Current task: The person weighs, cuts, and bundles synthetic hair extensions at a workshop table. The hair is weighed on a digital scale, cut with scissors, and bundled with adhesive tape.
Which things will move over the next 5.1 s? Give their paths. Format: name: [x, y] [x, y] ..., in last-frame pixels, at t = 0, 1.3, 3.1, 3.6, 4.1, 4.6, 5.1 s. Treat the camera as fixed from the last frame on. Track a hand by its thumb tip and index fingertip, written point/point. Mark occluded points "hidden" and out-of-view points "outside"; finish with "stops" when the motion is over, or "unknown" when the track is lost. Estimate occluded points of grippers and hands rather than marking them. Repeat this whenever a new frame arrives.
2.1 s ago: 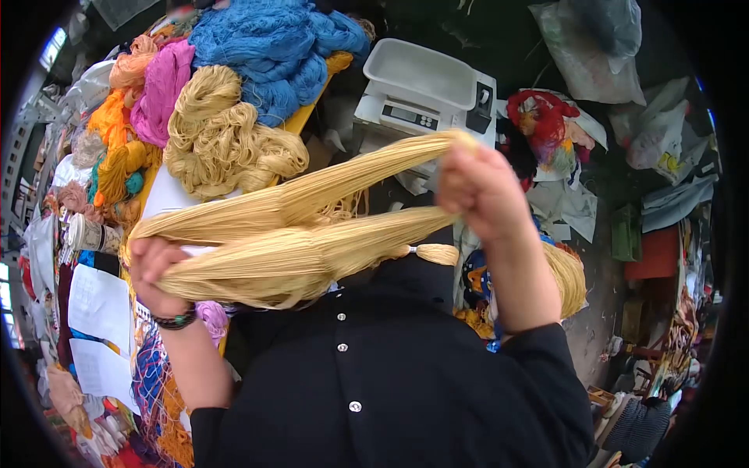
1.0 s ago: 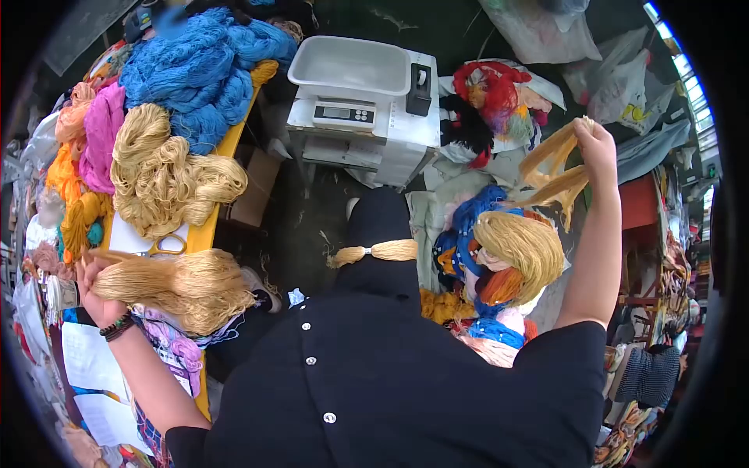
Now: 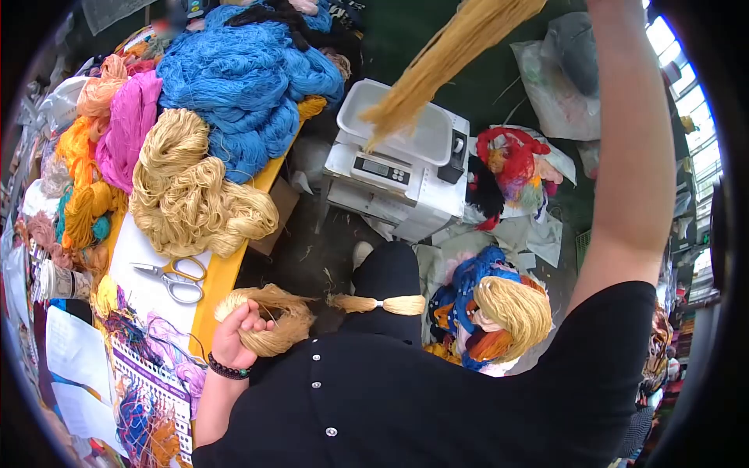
large blonde fiber hank: [269, 321] [285, 305] [319, 301] [294, 304] [282, 305] [289, 296] [291, 306]
small blonde fiber bundle: [451, 53] [395, 130] stops
left hand: [242, 305]/[251, 305] [308, 304]/[303, 274] [255, 304]/[256, 306] unknown

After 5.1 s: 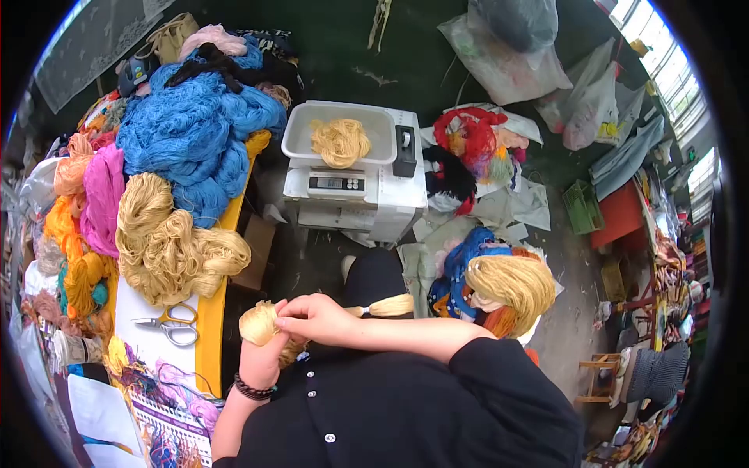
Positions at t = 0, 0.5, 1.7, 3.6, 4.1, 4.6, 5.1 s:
large blonde fiber hank: [264, 325] [263, 349] [254, 341] [270, 342] [262, 330] [269, 320] [267, 321]
left hand: [287, 331]/[283, 304] [275, 340]/[280, 326] [262, 330]/[270, 329] [240, 348]/[245, 346] [239, 346]/[248, 345] [238, 341]/[250, 342] [230, 337]/[243, 336]
right hand: [282, 324]/[284, 330] [287, 338]/[291, 343] [279, 328]/[276, 334] [335, 9]/[337, 9] [382, 156]/[384, 154] [389, 192]/[389, 191] [394, 168]/[398, 157]

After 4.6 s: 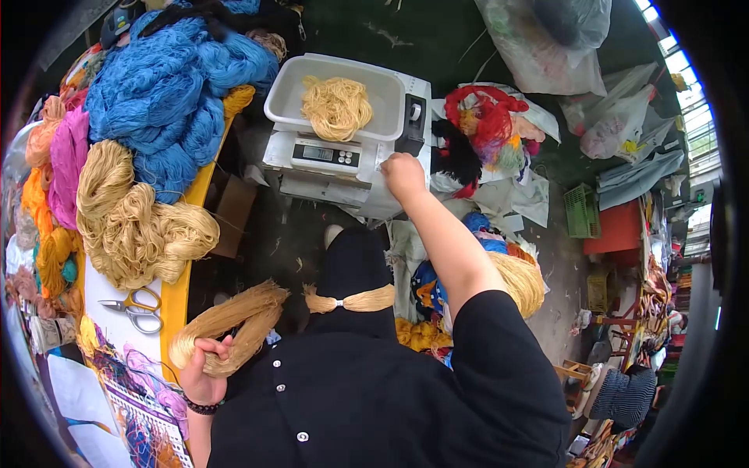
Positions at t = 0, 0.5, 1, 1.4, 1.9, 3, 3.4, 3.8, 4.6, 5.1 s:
large blonde fiber hank: [232, 328] [230, 325] [211, 334] [203, 362] [178, 402] [183, 405] [184, 407] [192, 407] [199, 418] [198, 400]
small blonde fiber bundle: [337, 108] [337, 108] [334, 100] [317, 54] [252, 348] [234, 357] [241, 372] [251, 375] [233, 361] [259, 364]
white numbered label: hidden [403, 143] [330, 49] [250, 139] [156, 347] [227, 400] [239, 409] [255, 420] [240, 400] [242, 392]
left hand: [198, 352]/[210, 353] [190, 343]/[204, 342] [177, 348]/[186, 341] [137, 364]/[154, 327] [192, 410]/[152, 334] [218, 405]/[222, 407] [224, 416]/[225, 410] [216, 403]/[231, 411] [237, 409]/[237, 400] [233, 402]/[232, 387]
right hand: [387, 172]/[388, 171] [399, 149]/[406, 137] [324, 87]/[329, 55] unknown

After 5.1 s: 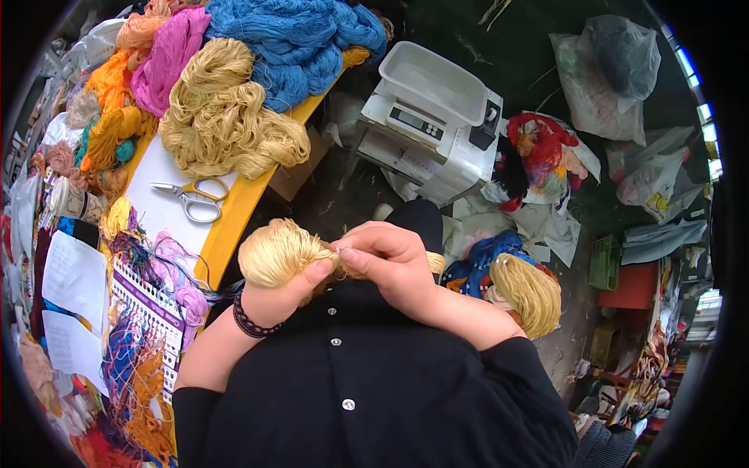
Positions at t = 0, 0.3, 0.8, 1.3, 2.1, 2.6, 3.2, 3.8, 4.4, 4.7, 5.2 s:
large blonde fiber hank: [276, 254] [272, 260] [303, 235] [333, 222] [341, 217] [348, 217] [360, 231] [380, 234] [396, 245] [398, 279] [337, 266]
small blonde fiber bundle: [332, 260] [340, 251] [341, 238] [352, 218] [356, 210] [358, 213] [356, 218] [367, 216] [384, 213] [394, 247] [354, 242]
white numbered label: [338, 250] [329, 255] [349, 240] [340, 218] [346, 212] [347, 214] [346, 216] [356, 209] [371, 203] [378, 237] [341, 230]
left hand: [322, 260]/[325, 248] [325, 262]/[326, 245] [343, 251]/[344, 233] [329, 222]/[328, 219] [336, 215]/[335, 214] [338, 215]/[338, 216] [336, 210]/[341, 219] [348, 217]/[362, 226] [372, 207]/[383, 215] [391, 244]/[398, 254] [342, 223]/[350, 237]
right hand: [346, 257]/[341, 253] [342, 254]/[338, 250] [359, 236]/[358, 234] [500, 130]/[499, 131] [490, 133]/[490, 134] [487, 138]/[488, 138] [489, 141]/[485, 146] [483, 148]/[481, 153] [461, 224]/[460, 226] [439, 256]/[438, 260] unknown

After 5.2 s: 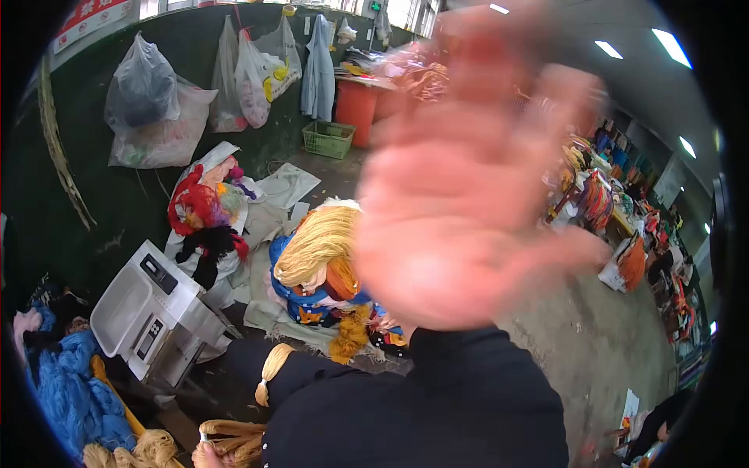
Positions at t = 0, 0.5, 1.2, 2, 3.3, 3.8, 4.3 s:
large blonde fiber hank: [232, 446] [235, 439] [237, 442] [191, 459] outside [194, 467] outside
small blonde fiber bundle: [213, 431] [215, 421] [209, 426] [213, 409] [244, 369] [259, 407] [273, 356]
white numbered label: [204, 438] [208, 429] [204, 432] [185, 426] [218, 388] hidden hidden
left hand: [198, 436]/[210, 432] [203, 438]/[211, 439] [201, 443]/[210, 443] [187, 441]/[186, 439] outside/[198, 467] [174, 462]/[175, 440] [163, 466]/[160, 451]
right hand: [613, 266]/[541, 67] [664, 231]/[607, 76] [685, 268]/[658, 121] [192, 433]/[182, 433] [258, 269]/[236, 266] [210, 409]/[198, 405] outside

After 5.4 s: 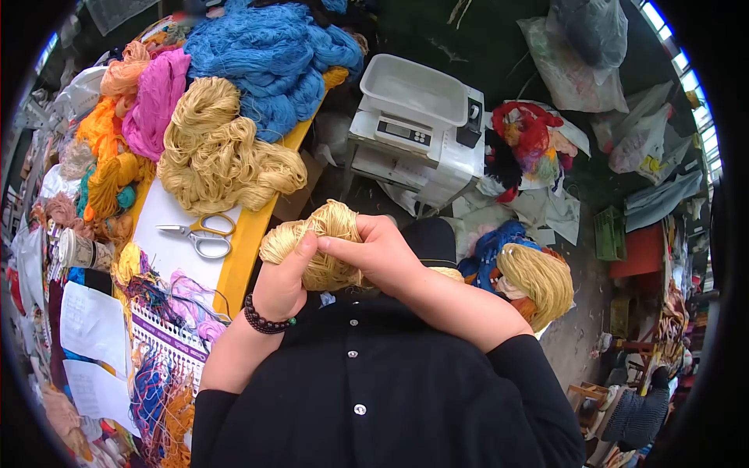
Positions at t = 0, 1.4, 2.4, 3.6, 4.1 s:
large blonde fiber hank: [307, 246] [369, 251] [236, 219] [292, 249] hidden
loose blonde fiber bundle: hidden [548, 259] [627, 320] [435, 41] hidden
left hand: [312, 237]/[323, 221] [340, 75]/[349, 46] [175, 164]/[176, 135] [289, 233]/[298, 236] unknown
right hand: [324, 245]/[316, 234] [619, 250]/[617, 258] [647, 293]/[644, 294] outside unknown

